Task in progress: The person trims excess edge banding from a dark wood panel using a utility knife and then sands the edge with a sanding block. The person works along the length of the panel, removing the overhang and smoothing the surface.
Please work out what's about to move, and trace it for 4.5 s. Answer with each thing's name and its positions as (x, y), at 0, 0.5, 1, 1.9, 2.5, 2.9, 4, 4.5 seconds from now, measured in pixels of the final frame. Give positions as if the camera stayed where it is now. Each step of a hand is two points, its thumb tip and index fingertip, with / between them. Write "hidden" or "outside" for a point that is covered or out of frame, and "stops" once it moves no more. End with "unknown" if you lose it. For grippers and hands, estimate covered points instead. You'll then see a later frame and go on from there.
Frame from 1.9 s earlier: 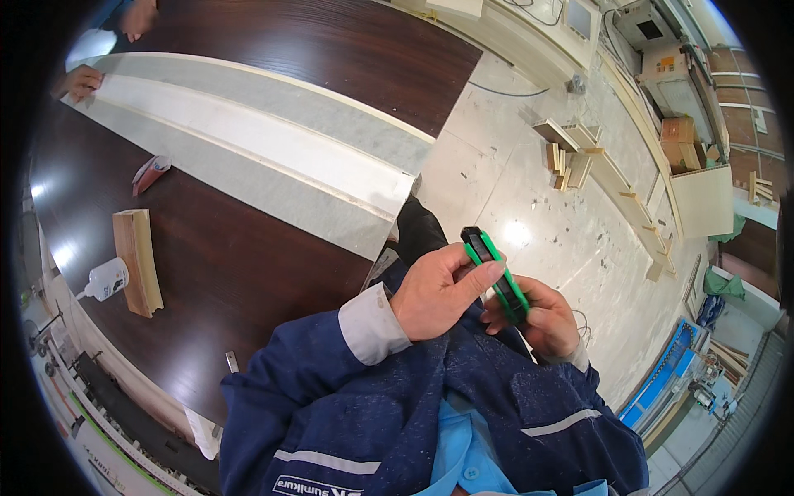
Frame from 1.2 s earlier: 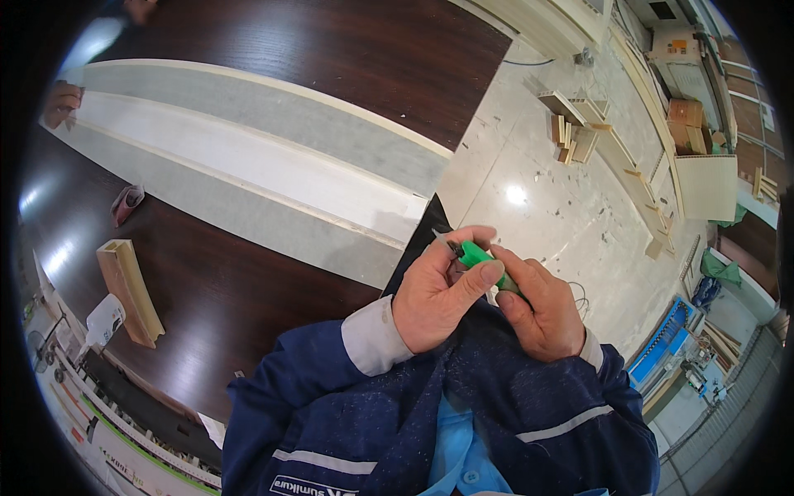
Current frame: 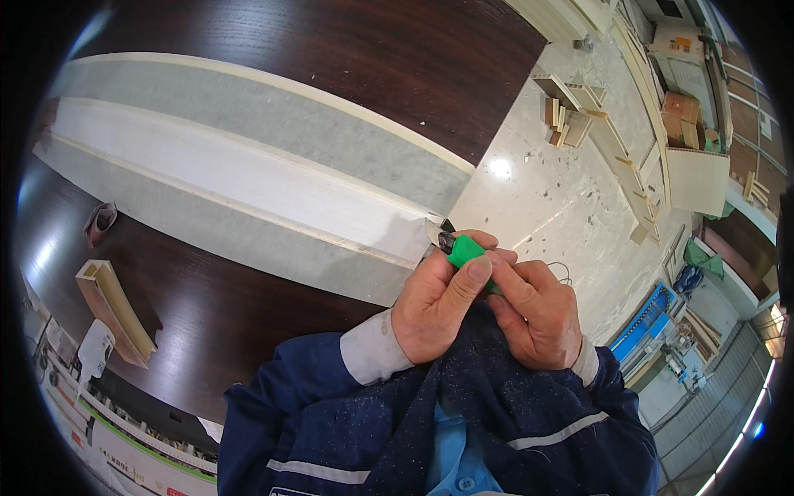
left hand: (479, 260)/(495, 243) (479, 260)/(497, 250) (480, 257)/(503, 256) (487, 258)/(508, 263) (482, 258)/(502, 260) (477, 253)/(497, 254) (474, 250)/(498, 250) (482, 254)/(502, 247)

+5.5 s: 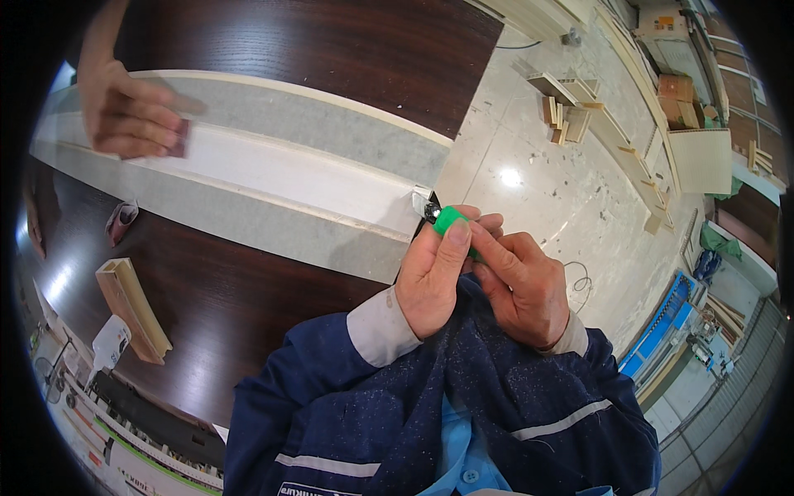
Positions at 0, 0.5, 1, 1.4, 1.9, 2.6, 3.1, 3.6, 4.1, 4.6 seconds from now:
green utility knife: (450, 224) (449, 222) (448, 220) (457, 225) (457, 228) (449, 222) (457, 226) (456, 231) (480, 235) (494, 234)
left hand: (455, 223)/(479, 213) (454, 221)/(481, 213) (455, 220)/(480, 213) (462, 222)/(487, 220) (464, 233)/(488, 223) (453, 220)/(480, 218) (468, 219)/(489, 226) (376, 216)/(378, 193) (391, 189)/(394, 176) (381, 187)/(404, 175)
right hand: (486, 270)/(472, 226) (482, 271)/(471, 229) (482, 269)/(472, 227) (485, 274)/(477, 231) (486, 278)/(476, 238) (475, 272)/(470, 229) (482, 273)/(477, 231) (480, 268)/(472, 225) (488, 274)/(494, 229) (496, 270)/(507, 223)

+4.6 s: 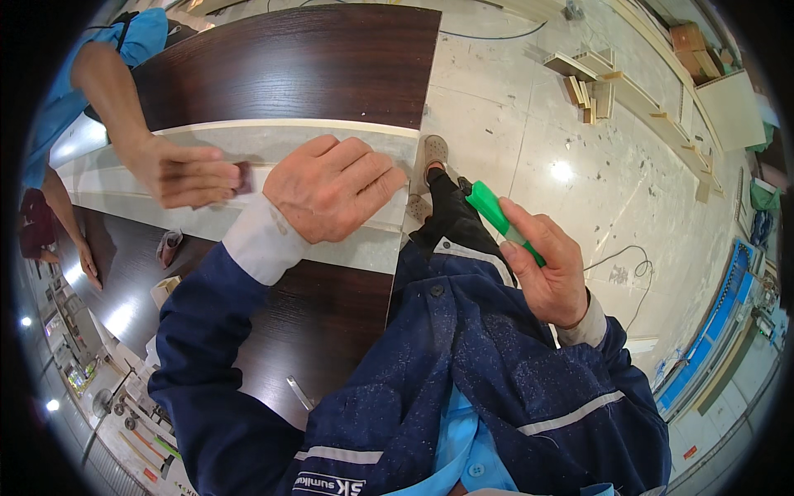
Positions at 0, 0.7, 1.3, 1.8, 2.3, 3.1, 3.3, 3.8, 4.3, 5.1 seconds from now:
green utility knife: (494, 213) (518, 210) (482, 224) (462, 228) (464, 224) (474, 225) (480, 220) (468, 221) (477, 227) (548, 159)
left hand: (373, 187)/(390, 172) (340, 130)/(349, 56) (430, 306)/(432, 254) (432, 308)/(423, 250) (437, 312)/(424, 253) (441, 313)/(430, 259) (443, 309)/(431, 257) (438, 305)/(424, 258) (438, 306)/(426, 260) (447, 229)/(423, 161)
right hand: (505, 251)/(503, 200) (527, 241)/(519, 195) (499, 269)/(493, 213) (494, 265)/(474, 207) (504, 264)/(476, 202) (523, 268)/(492, 207) (526, 267)/(498, 205) (511, 268)/(486, 207) (519, 273)/(497, 214) (546, 211)/(554, 150)

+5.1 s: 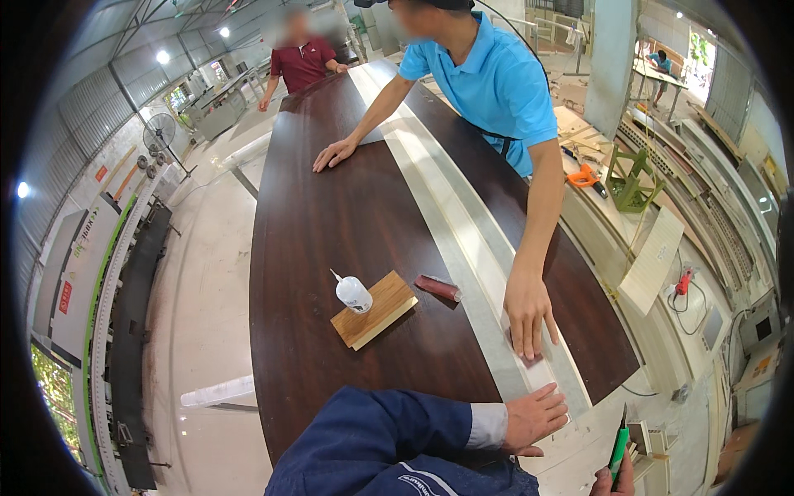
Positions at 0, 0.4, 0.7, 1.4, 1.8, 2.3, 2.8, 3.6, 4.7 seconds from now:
green utility knife: (618, 453) (622, 453) (626, 447) (624, 443) (623, 444) (622, 453) (604, 475) (620, 448) (613, 457)
left hand: (534, 455)/(564, 417) (537, 456)/(567, 419) (533, 458)/(568, 419) (531, 460)/(573, 421) (533, 461)/(573, 422) (537, 459)/(567, 435) (508, 471)/(519, 456) (525, 467)/(535, 443) (526, 476)/(562, 425)
right hand: (601, 471)/(620, 452) (600, 473)/(630, 453) (603, 470)/(624, 449) (603, 466)/(617, 449) (603, 466)/(615, 450) (602, 476)/(617, 458) (583, 492)/(607, 472) (600, 469)/(619, 447) (591, 474)/(604, 458)

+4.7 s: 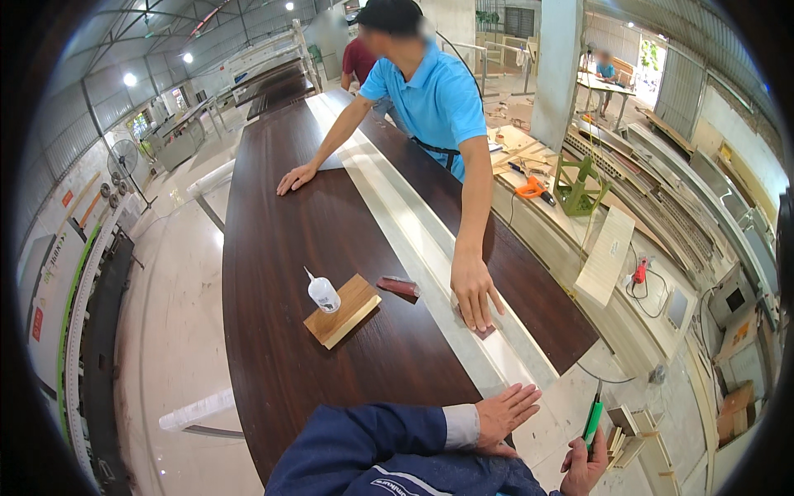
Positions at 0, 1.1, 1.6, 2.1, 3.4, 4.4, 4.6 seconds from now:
green utility knife: (593, 422) (580, 445) (575, 434) stops
left hand: (512, 456)/(535, 404) (502, 432)/(510, 369) (504, 456)/(529, 397) (503, 462)/(531, 410) (495, 443)/(520, 393) (494, 460)/(516, 418) (489, 458)/(508, 420)
right hand: (576, 441)/(585, 425) (562, 465)/(580, 445) (560, 454)/(574, 436) stops

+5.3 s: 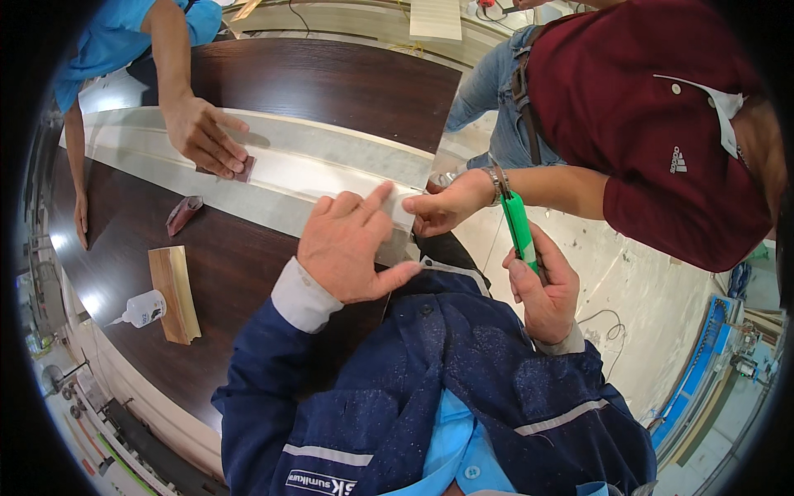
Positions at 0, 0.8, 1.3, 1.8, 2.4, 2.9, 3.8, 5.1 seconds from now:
green utility knife: (517, 226) (517, 223) (518, 218) (520, 219) (506, 237) (499, 252) (521, 258) (497, 224)
left hand: (409, 267)/(375, 235) (428, 306)/(403, 230) (413, 274)/(362, 187) (431, 306)/(413, 242) (425, 283)/(389, 193) (429, 292)/(403, 196) (433, 306)/(434, 253) (418, 285)/(410, 225)
right hand: (512, 264)/(518, 221) (513, 260)/(517, 215) (515, 258)/(518, 212) (516, 257)/(518, 214) (513, 277)/(504, 232) (497, 287)/(498, 241) (507, 294)/(514, 251) (489, 256)/(488, 214)

